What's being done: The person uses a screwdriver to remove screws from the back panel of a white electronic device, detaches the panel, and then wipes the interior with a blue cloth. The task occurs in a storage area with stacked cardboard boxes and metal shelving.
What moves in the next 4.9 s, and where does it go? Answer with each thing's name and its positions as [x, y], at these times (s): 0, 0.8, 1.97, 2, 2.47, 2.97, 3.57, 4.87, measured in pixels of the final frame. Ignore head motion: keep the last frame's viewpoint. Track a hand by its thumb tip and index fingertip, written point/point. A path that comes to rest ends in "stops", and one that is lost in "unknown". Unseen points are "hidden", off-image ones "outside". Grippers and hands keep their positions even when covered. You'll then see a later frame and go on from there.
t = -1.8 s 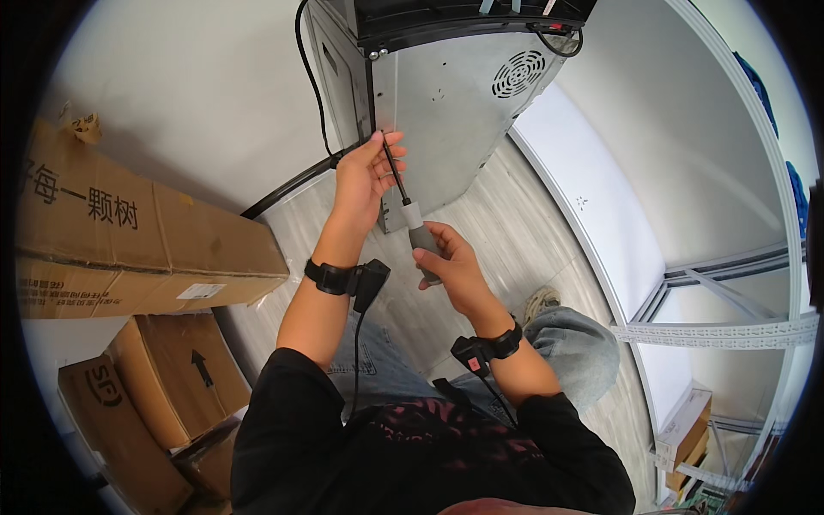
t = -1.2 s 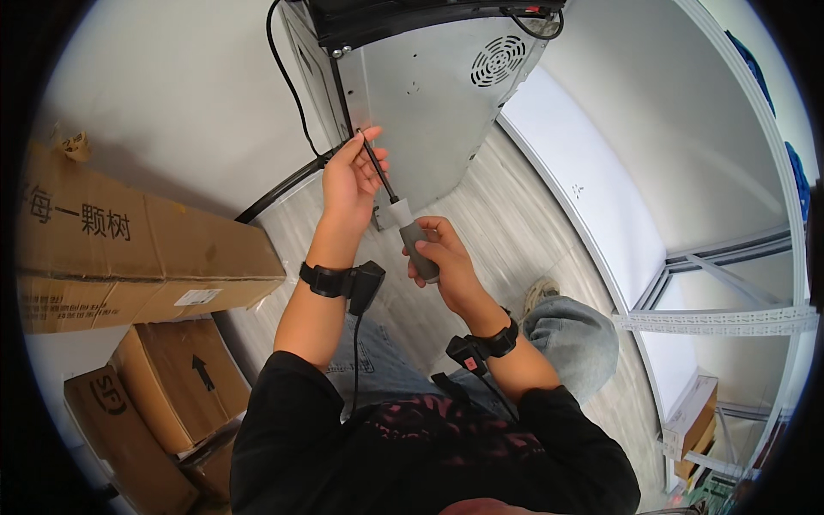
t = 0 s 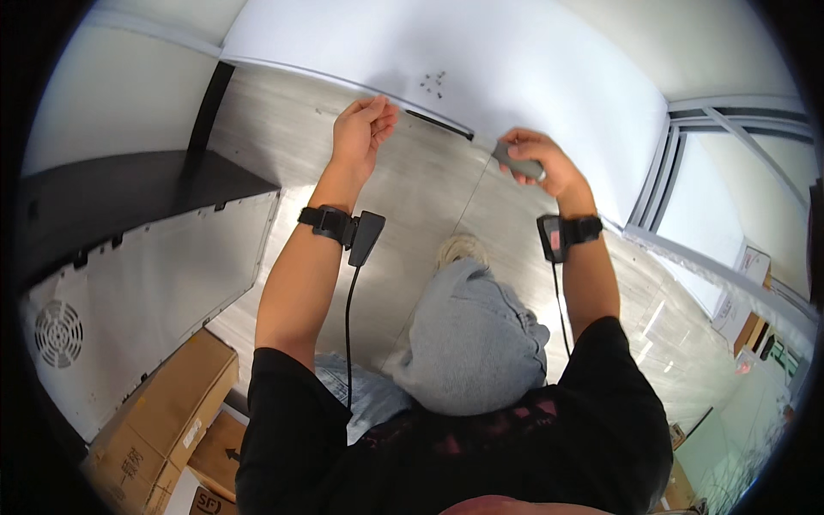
gray-handled screwdriver: [484, 142] [516, 134] [198, 398] [197, 398] [195, 393] [195, 391] [194, 387] [206, 375]
small metal screw: hidden hidden hidden hidden [138, 378] [138, 378] [138, 374] [145, 353]
left hand: [380, 97]/[386, 100] [432, 101]/[435, 91] [150, 361]/[149, 344] [149, 359]/[148, 342] [147, 356]/[147, 338] [150, 356]/[148, 339] [148, 356]/[148, 340] [155, 334]/[154, 320]
right hand: [513, 148]/[500, 146] [537, 152]/[529, 146] [214, 430]/[206, 409] [214, 429]/[206, 409] [209, 420]/[202, 401] [212, 425]/[209, 397] [214, 414]/[210, 389] [225, 406]/[222, 378]

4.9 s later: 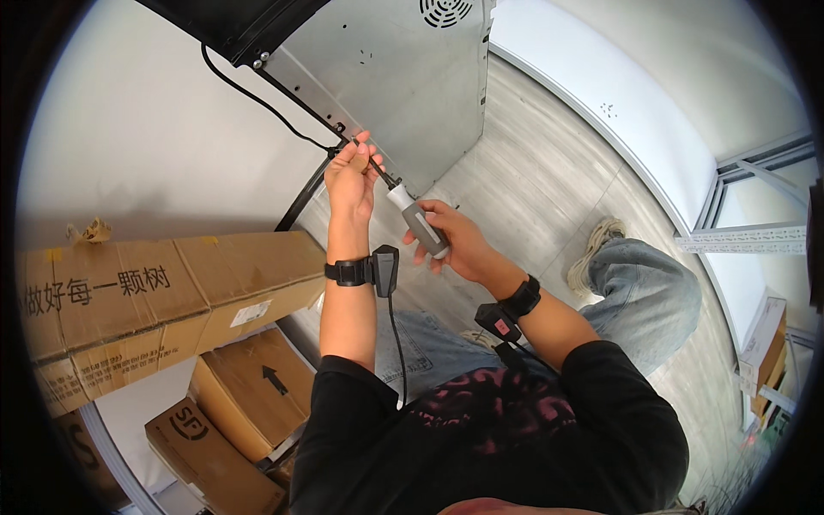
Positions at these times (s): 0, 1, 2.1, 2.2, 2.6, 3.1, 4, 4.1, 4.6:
gray-handled screwdriver: [400, 197] [431, 178] [447, 172] [453, 169] [456, 169] [466, 170] [645, 88] [651, 97] [651, 146]
small metal screw: [354, 140] [389, 124] [405, 119] [410, 117] [415, 115] [422, 115] [610, 51] [623, 62] hidden
left hand: [364, 142]/[368, 133] [392, 129]/[397, 122] [396, 122]/[409, 119] [400, 121]/[412, 117] [407, 121]/[417, 111] [414, 121]/[426, 112] [593, 51]/[597, 50] [610, 61]/[612, 61] [628, 117]/[627, 116]
right hand: [424, 218]/[415, 208] [447, 205]/[443, 187] [466, 198]/[464, 177] [468, 199]/[471, 175] [472, 197]/[470, 177] [475, 198]/[476, 177] [667, 95]/[655, 94] [670, 104]/[660, 105] [659, 152]/[653, 152]

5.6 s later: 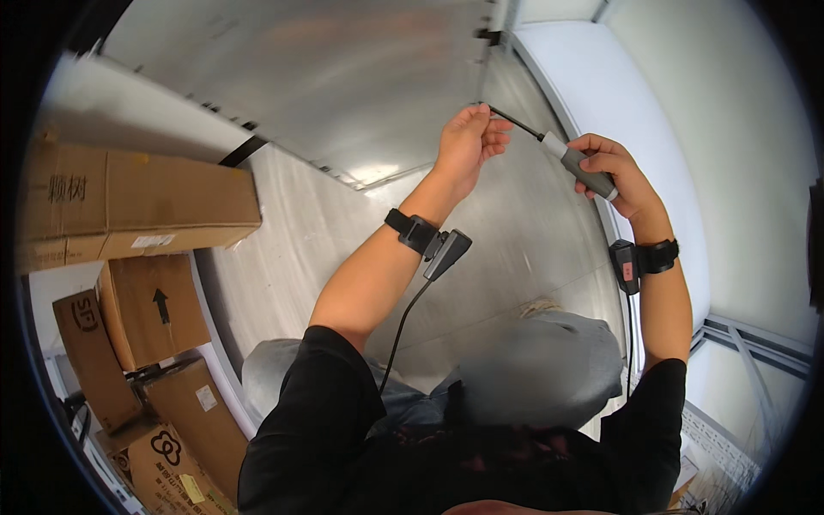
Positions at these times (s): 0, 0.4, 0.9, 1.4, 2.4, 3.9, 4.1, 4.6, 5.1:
gray-handled screwdriver: [554, 145] [417, 163] [352, 188] [347, 180] [342, 175] stops
left hand: [484, 104]/[496, 112] [355, 118]/[373, 123] [317, 123]/[334, 115] [317, 119]/[333, 113] [313, 115]/[330, 110] [326, 117]/[333, 110] stops
right hand: [586, 158]/[572, 149] [437, 179]/[437, 172] [365, 221]/[361, 212] [366, 207]/[356, 204] [366, 200]/[352, 203] [335, 217]/[344, 203] [339, 224]/[351, 207] [334, 226]/[345, 217] [330, 224]/[342, 213]

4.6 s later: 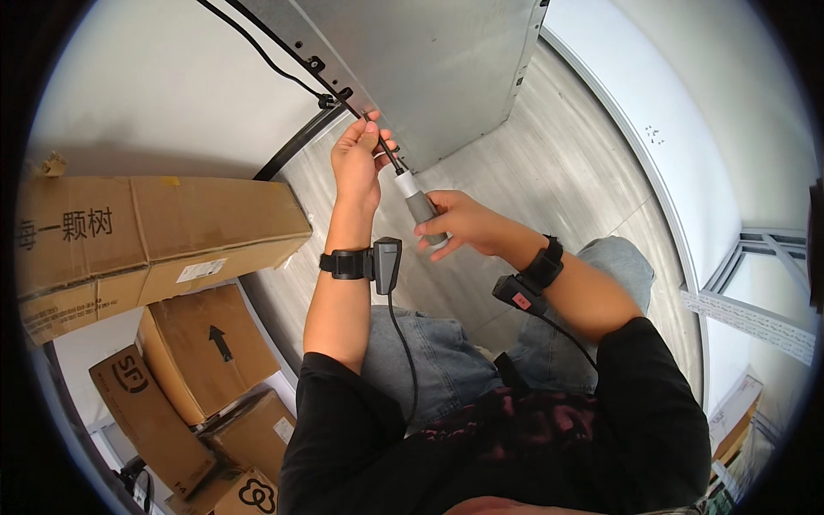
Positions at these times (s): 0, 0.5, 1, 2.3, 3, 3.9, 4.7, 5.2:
gray-handled screwdriver: [407, 184] [405, 184] [405, 183] [412, 192] [629, 101] [660, 214] [652, 176] [613, 188]
small metal screw: [364, 115] [361, 116] [361, 116] [368, 120] [574, 65] hidden hidden hidden
left hand: [374, 120]/[377, 115] [370, 123]/[373, 115] [368, 122]/[372, 116] [362, 122]/[377, 118] [553, 61]/[556, 63] [638, 158]/[637, 156] [610, 148]/[611, 147] [532, 152]/[547, 141]
right hand: [415, 229]/[416, 219] [415, 228]/[413, 215] [417, 231]/[414, 218] [427, 234]/[424, 225] [651, 110]/[648, 126] [666, 223]/[660, 226] [662, 183]/[655, 189] [640, 188]/[635, 198]

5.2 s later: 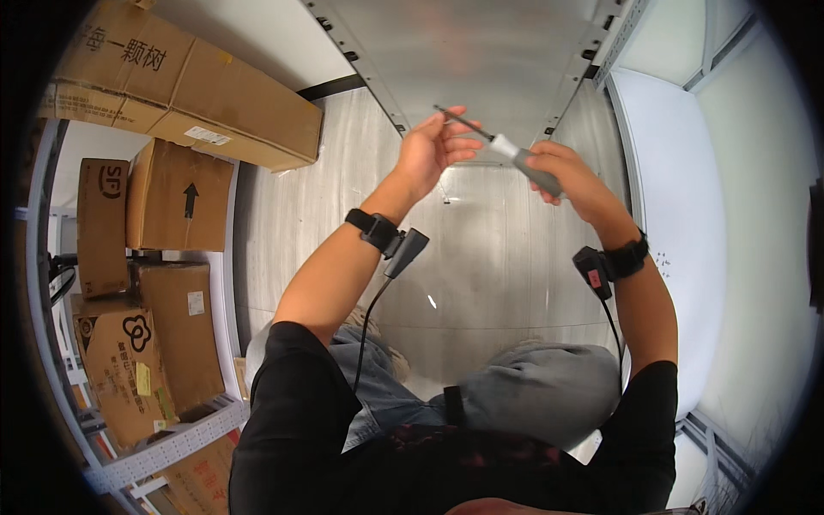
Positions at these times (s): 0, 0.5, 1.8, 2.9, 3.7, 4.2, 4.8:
gray-handled screwdriver: [505, 147] [415, 179] [399, 175] [400, 179] stops
left hand: [442, 110]/[464, 108] [401, 123]/[419, 126] [395, 121]/[408, 123] [407, 129]/[407, 128] [406, 128]/[407, 127] [407, 128]/[409, 129] [398, 129]/[409, 126]
right hand: [531, 150]/[531, 163] [422, 196]/[417, 199] [402, 192]/[397, 195] [390, 204]/[399, 198] [389, 205]/[397, 200] [386, 213]/[396, 203] [391, 216]/[400, 200]

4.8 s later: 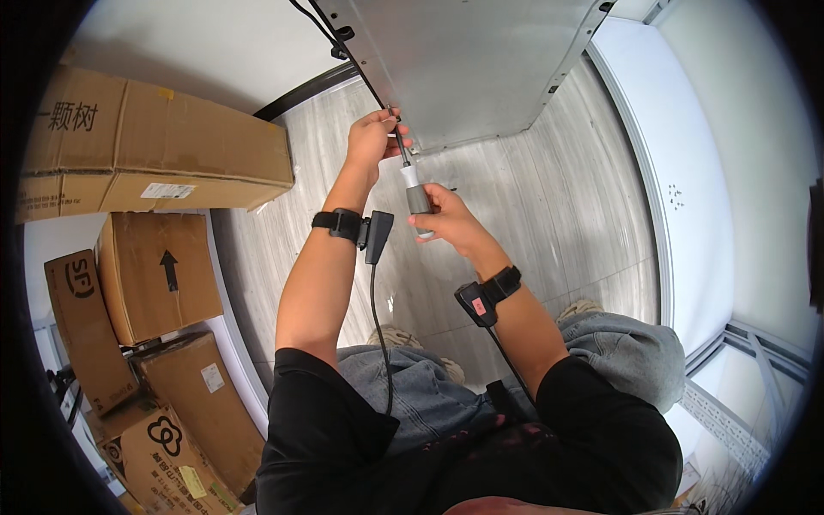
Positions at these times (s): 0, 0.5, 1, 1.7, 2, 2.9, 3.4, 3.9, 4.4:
gray-handled screwdriver: [409, 176] [423, 178] [553, 101] [677, 249] [674, 271] [699, 225] [538, 226] [506, 228] [507, 223]
small metal screw: [390, 109] [392, 115] [457, 80] hidden hidden hidden hidden hidden hidden
left hand: [390, 120]/[399, 113] [385, 113]/[399, 110] [448, 76]/[461, 78] [657, 187]/[654, 190] [660, 215]/[662, 212] [643, 180]/[648, 172] [487, 162]/[501, 162] [489, 160]/[496, 158] [490, 156]/[495, 155]
right hand: [410, 219]/[411, 197] [427, 216]/[429, 195] [587, 113]/[588, 116] [685, 263]/[678, 262] [676, 284]/[672, 283] [711, 243]/[703, 242] [566, 247]/[558, 257] [524, 249]/[510, 253] [528, 246]/[514, 252]

